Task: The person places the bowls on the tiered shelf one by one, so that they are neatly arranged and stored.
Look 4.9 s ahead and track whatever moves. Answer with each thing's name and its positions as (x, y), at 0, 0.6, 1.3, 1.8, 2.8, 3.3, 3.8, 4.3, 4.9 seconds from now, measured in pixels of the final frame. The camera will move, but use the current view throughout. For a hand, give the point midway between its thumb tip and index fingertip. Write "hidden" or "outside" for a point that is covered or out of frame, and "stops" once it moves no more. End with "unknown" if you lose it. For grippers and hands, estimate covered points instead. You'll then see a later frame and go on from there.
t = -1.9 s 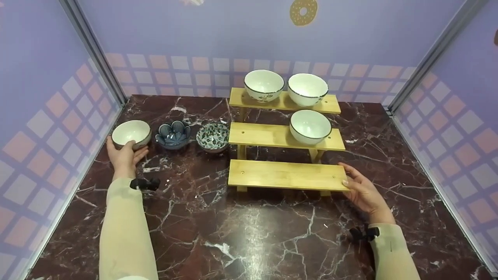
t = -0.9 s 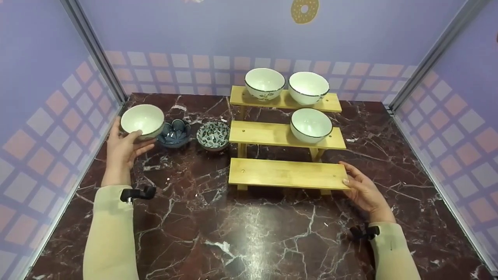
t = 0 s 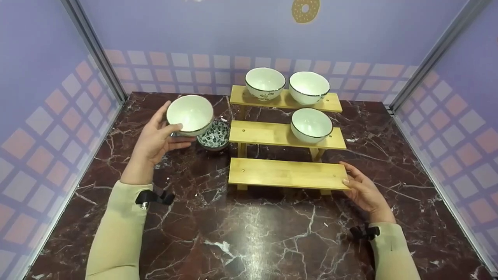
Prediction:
white bowl with dark rim: (190, 115) (222, 116) (254, 119) (265, 121) stops
left hand: (173, 110) (206, 109) (239, 111) (250, 113) (252, 113) (249, 114) (242, 119) (220, 126) (193, 129)

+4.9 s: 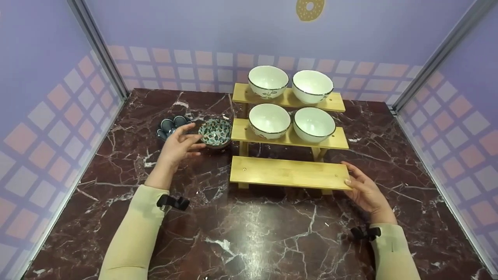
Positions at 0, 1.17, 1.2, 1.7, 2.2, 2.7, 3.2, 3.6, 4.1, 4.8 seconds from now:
blue flower-shaped bowl: (174, 128) (174, 128) (174, 128) (175, 130) (175, 130) (174, 131) (170, 133) (170, 134) (179, 137) (211, 148)
left hand: (194, 126) (153, 128) (153, 128) (159, 126) (161, 127) (161, 128) (157, 130) (156, 130) (165, 132) (196, 140)

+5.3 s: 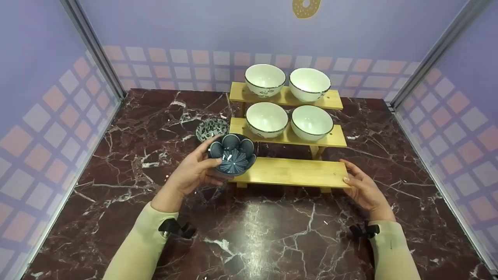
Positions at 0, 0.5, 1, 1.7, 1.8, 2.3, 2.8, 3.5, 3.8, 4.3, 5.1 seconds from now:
blue flower-shaped bowl: (231, 156) (255, 161) (274, 162) (300, 164) (303, 164) (314, 165) stops
left hand: (218, 144) (242, 149) (261, 150) (287, 152) (290, 152) (301, 154) (304, 153) (302, 154) (294, 158) (274, 164) (227, 148)

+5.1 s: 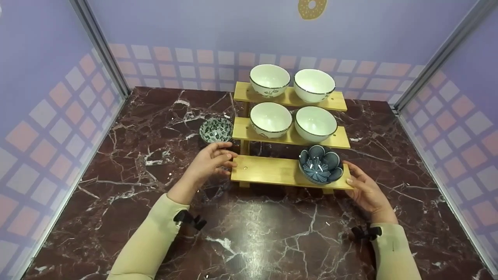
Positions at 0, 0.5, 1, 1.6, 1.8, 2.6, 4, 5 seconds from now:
green floral patterned bowl: (216, 131) (216, 131) (216, 131) (216, 131) (216, 132) (215, 132) (211, 140) (241, 155)
left hand: (230, 147) (210, 139) (196, 134) (199, 130) (202, 128) (202, 129) (194, 135) (224, 147)

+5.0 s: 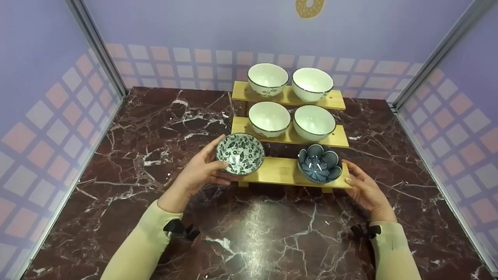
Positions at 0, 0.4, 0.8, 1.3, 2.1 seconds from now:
green floral patterned bowl: (240, 155) (257, 160) (267, 162) stops
left hand: (223, 146) (241, 150) (252, 152) stops

